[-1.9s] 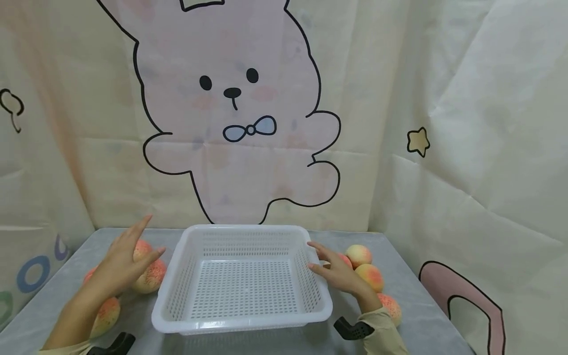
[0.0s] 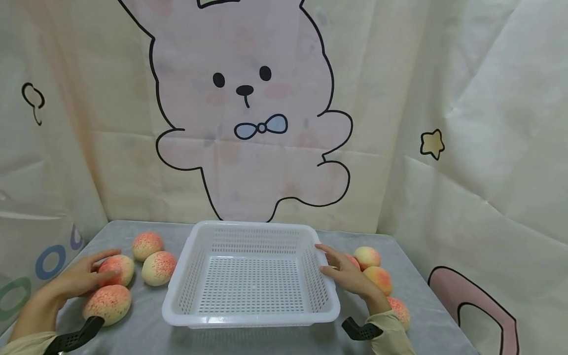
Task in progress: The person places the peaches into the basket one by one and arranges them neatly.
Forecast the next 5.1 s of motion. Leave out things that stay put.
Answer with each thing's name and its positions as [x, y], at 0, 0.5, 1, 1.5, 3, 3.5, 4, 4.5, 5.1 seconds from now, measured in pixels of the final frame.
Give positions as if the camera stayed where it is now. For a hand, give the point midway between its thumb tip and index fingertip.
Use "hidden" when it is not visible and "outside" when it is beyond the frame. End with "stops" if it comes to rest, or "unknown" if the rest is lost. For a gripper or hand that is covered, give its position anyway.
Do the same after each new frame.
pink and yellow peach: [116, 271] [113, 255] [134, 236] [150, 229] [196, 233] [207, 235] [213, 241] [212, 246] [217, 250]
left hand: [120, 262] [116, 246] [136, 230] [149, 226] [199, 231] [211, 232] [218, 241] [217, 245] [223, 248]

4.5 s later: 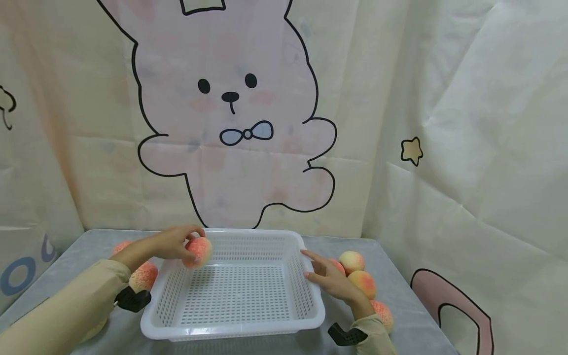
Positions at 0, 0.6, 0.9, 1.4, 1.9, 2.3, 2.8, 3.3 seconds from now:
pink and yellow peach: [197, 252] [203, 257] [201, 262] [199, 265] [209, 267] stops
left hand: [203, 253] [208, 256] [208, 260] [207, 260] [209, 248] [199, 241] [182, 237] [167, 238]

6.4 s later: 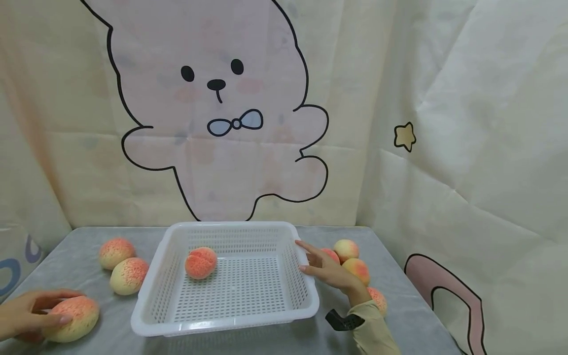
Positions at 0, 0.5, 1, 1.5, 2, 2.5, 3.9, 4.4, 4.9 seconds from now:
pink and yellow peach: hidden [75, 291] [77, 278] [79, 269] [84, 266] [90, 259] [138, 245] [167, 252] [183, 268]

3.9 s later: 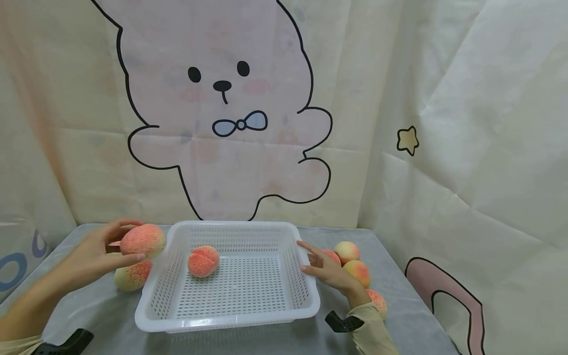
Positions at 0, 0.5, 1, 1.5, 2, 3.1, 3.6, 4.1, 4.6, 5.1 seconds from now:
pink and yellow peach: [143, 242] [171, 248] [185, 265] [189, 270] [190, 273] [188, 280] [191, 283] [191, 285] [195, 288] [235, 282]
left hand: [146, 239] [176, 249] [192, 266] [194, 273] [194, 276] [195, 285] [194, 287] [194, 289] [195, 282] [194, 278]

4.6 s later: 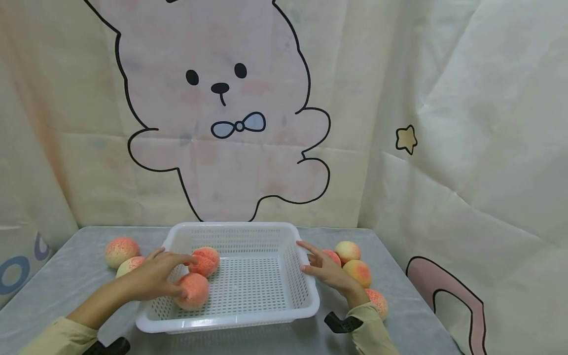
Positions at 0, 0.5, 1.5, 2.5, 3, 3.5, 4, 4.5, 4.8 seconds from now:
pink and yellow peach: [192, 291] [233, 283] stops
left hand: [196, 283] [195, 279] [178, 253] [133, 237] [134, 248] [146, 262] [143, 273] [135, 273] [129, 274]

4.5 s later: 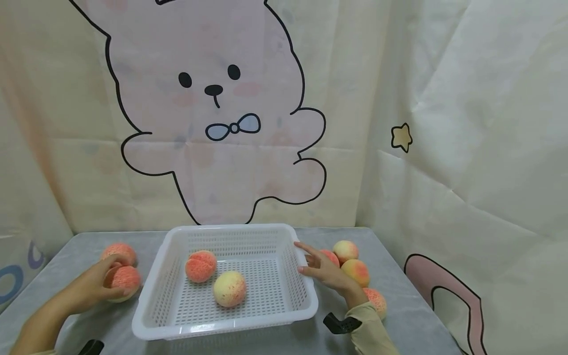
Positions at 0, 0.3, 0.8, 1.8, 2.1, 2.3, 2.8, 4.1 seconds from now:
pink and yellow peach: [123, 283] [120, 283] [114, 285] [116, 286] [115, 283] [115, 279] [119, 267] [139, 244]
left hand: [131, 279] [125, 280] [119, 280] [120, 280] [119, 279] [120, 274] [123, 263] [142, 243]

